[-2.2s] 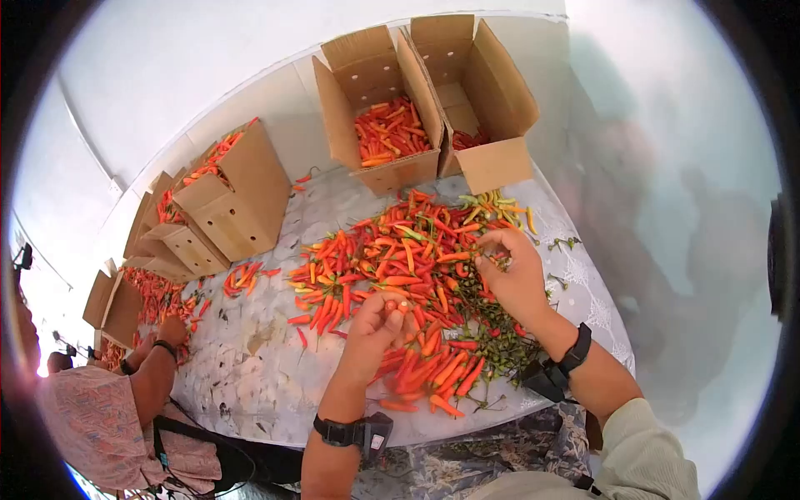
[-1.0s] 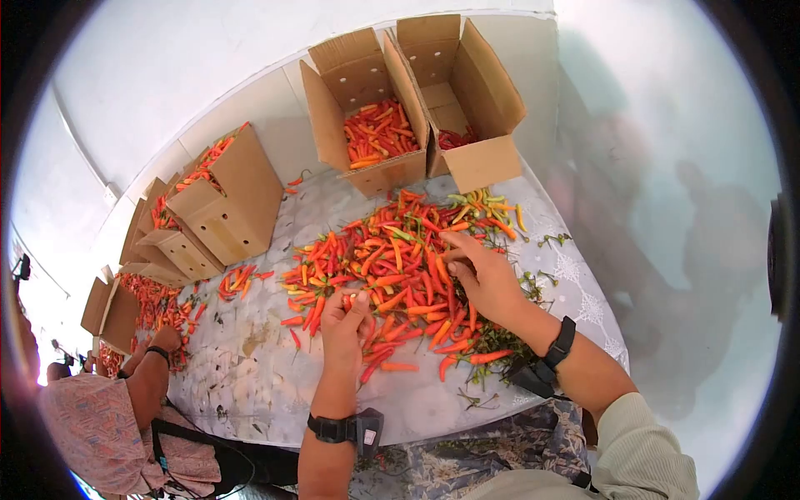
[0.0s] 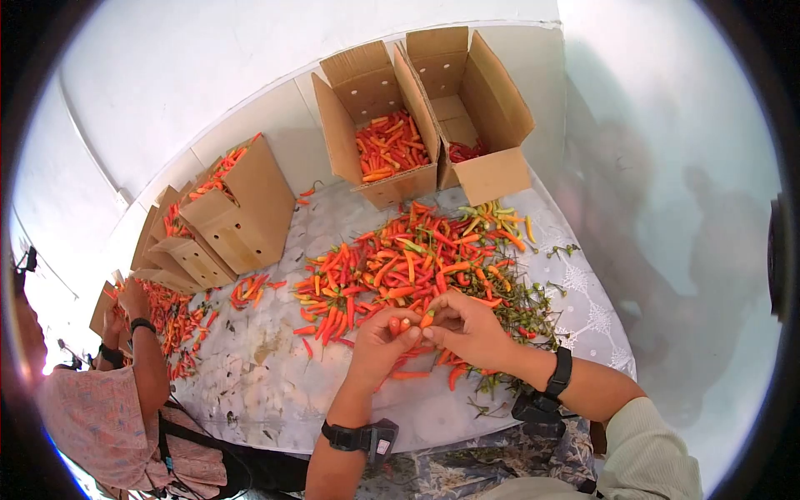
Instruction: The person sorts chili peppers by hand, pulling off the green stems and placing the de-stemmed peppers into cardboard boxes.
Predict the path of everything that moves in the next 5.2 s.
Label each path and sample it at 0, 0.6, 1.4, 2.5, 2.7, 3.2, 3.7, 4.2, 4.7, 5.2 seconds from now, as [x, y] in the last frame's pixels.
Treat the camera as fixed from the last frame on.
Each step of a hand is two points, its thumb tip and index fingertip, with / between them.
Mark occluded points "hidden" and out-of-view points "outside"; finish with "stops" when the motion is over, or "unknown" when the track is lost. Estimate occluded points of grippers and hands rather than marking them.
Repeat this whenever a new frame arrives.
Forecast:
bunch of red and orange chili peppers: [400, 326] [404, 334] [404, 338] [418, 345] [416, 343] [413, 331] [410, 333] [413, 337] [385, 319] [387, 324]
left hand: [418, 328]/[416, 317] [423, 336]/[419, 325] [426, 343]/[426, 334] [434, 351]/[432, 314] [433, 350]/[432, 315] [425, 341]/[427, 319] [425, 334]/[429, 332] [430, 337]/[432, 337] [402, 316]/[400, 313] [407, 318]/[406, 318]
right hand: [430, 331]/[431, 315] [434, 324]/[433, 314] [434, 319]/[433, 323] [433, 338]/[432, 332] [435, 335]/[435, 329] [435, 329]/[436, 316] [436, 332]/[432, 322] [439, 335]/[441, 327] [448, 314]/[449, 302] [437, 339]/[435, 323]

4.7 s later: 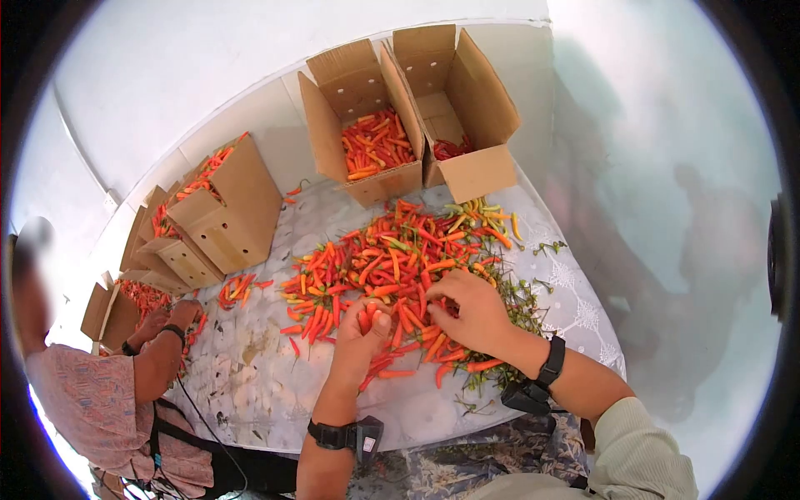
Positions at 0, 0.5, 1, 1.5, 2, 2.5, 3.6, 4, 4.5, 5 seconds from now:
bunch of red and orange chili peppers: [370, 317] [372, 322] [388, 329] [389, 330] [388, 335] [387, 330] [371, 326] [371, 324] [384, 335] [391, 339]
left hand: [386, 314]/[384, 311] [392, 316]/[390, 316] [409, 330]/[407, 323] [413, 331]/[410, 325] [411, 340]/[409, 332] [411, 337]/[405, 326] [395, 322]/[389, 318] [395, 319]/[392, 318] [416, 343]/[410, 325] [414, 345]/[412, 332]
right hand: [433, 312]/[433, 300] [422, 337]/[420, 320] [419, 325]/[419, 318] [422, 326]/[423, 317] [418, 327]/[417, 329] [434, 295]/[437, 282] [432, 345]/[428, 332] [422, 328]/[420, 316] [416, 326]/[424, 321] [417, 321]/[420, 327]

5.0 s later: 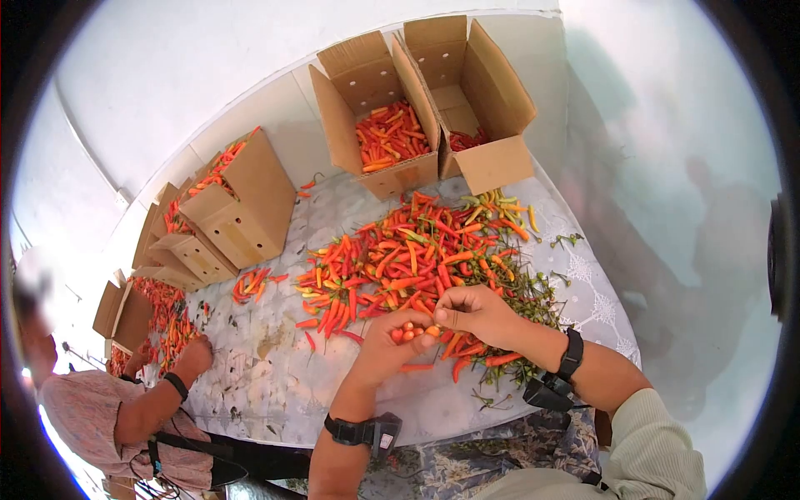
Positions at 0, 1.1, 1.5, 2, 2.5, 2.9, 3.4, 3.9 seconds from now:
bunch of red and orange chili peppers: [409, 332] [393, 316] [398, 322] [404, 327] [405, 326] [387, 313] [385, 315] [396, 320]
left hand: [432, 338]/[430, 325] [414, 317]/[409, 310] [425, 326]/[420, 315] [432, 333]/[430, 323] [429, 331]/[427, 320] [405, 310]/[403, 305] [412, 315]/[400, 311] [424, 320]/[412, 316]
right hand: [436, 314]/[438, 321] [443, 308]/[439, 304] [436, 324]/[435, 313] [438, 322]/[437, 321] [440, 308]/[437, 310] [475, 266]/[476, 249] [459, 313]/[476, 303] [459, 312]/[474, 302]

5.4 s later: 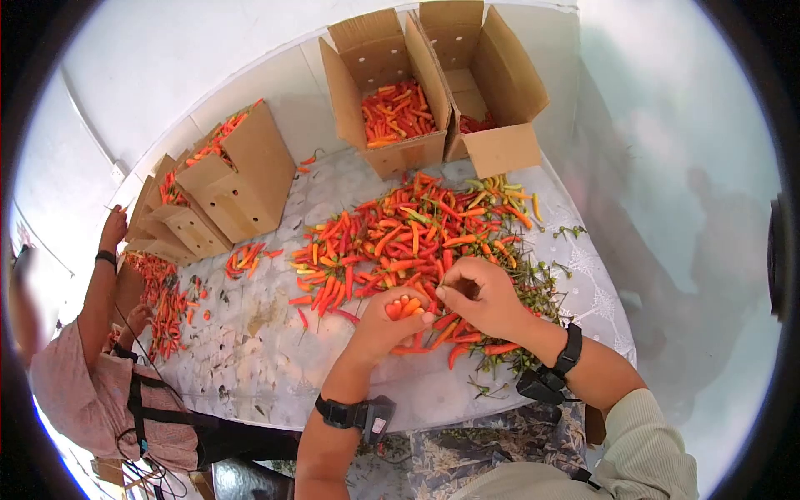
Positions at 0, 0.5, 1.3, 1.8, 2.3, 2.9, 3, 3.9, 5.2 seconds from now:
bunch of red and orange chili peppers: [402, 307] [378, 294] [385, 294] [401, 306] [405, 312] [373, 296] [369, 293] [350, 289] [342, 285]
left hand: [432, 316]/[427, 306] [397, 295]/[399, 284] [413, 299]/[404, 289] [432, 316]/[426, 302] [434, 323]/[429, 310] [379, 280]/[386, 282] [371, 275]/[379, 278] [349, 267]/[351, 269] [357, 274]/[350, 273]
right hand: [444, 293]/[449, 290] [450, 324]/[449, 308] [439, 299]/[438, 286] [436, 302]/[440, 298] [440, 295]/[440, 303] [475, 295]/[468, 253] [494, 337]/[466, 296] [443, 292]/[433, 253] [442, 286]/[431, 271]

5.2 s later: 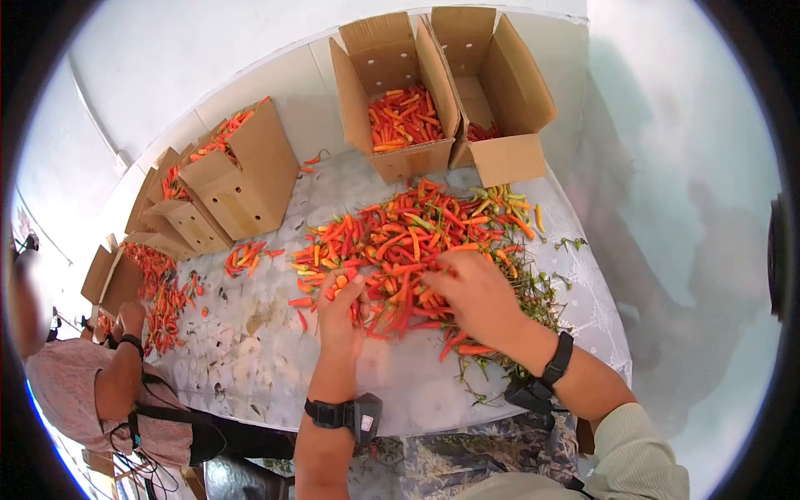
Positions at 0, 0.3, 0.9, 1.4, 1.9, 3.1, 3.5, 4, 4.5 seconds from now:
bunch of red and orange chili peppers: [344, 289] [344, 289] [355, 289] [361, 290] [368, 293] [396, 310] [400, 317] [392, 315] [389, 305]
curved orange chili pepper: hidden hidden [461, 260] [485, 244] [476, 238] [462, 310] [464, 311] hidden hidden
left hand: [360, 279]/[353, 277] [362, 279]/[354, 276] [373, 282]/[366, 278] [378, 281]/[375, 279] [389, 288]/[382, 285] [423, 313]/[422, 305] [426, 327]/[424, 319] [414, 319]/[417, 317] [408, 298]/[410, 296]
right hand: [444, 294]/[434, 279] [492, 267]/[504, 240] [485, 276]/[481, 246] [503, 235]/[496, 222] [499, 232]/[495, 219] [440, 319]/[438, 306] [440, 327]/[442, 317] [445, 302]/[443, 301] [467, 279]/[460, 263]

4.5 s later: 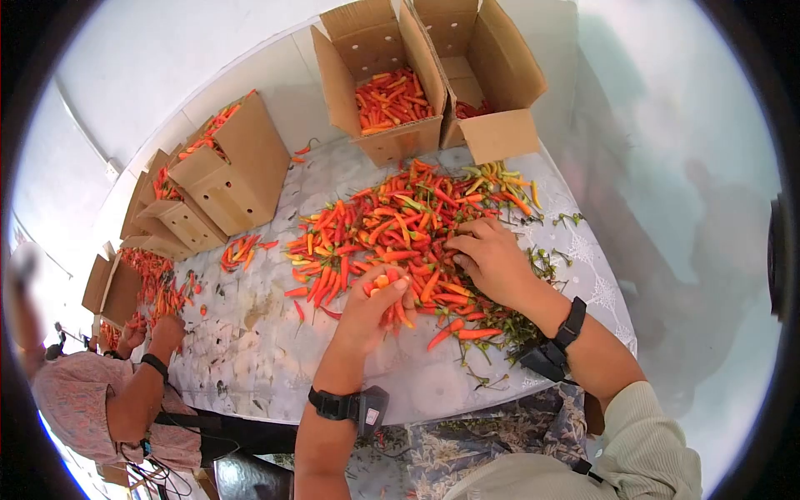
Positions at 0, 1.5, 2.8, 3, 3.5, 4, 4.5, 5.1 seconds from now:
bunch of red and orange chili peppers: [384, 289] [402, 295] [390, 291] [386, 287] [382, 286] [398, 300] [397, 296] [399, 293]
left hand: [402, 281]/[405, 278] [430, 311]/[421, 295] [411, 290]/[411, 287] [406, 281]/[409, 280] [403, 286]/[400, 272] [423, 311]/[421, 302] [423, 307]/[422, 297] [425, 302]/[422, 291]
right hand: [463, 258]/[455, 242] [433, 297]/[439, 289] [445, 264]/[430, 244] [448, 277]/[432, 261] [433, 327]/[420, 315] [430, 303]/[433, 298] [432, 298]/[432, 293] [433, 296]/[439, 292]

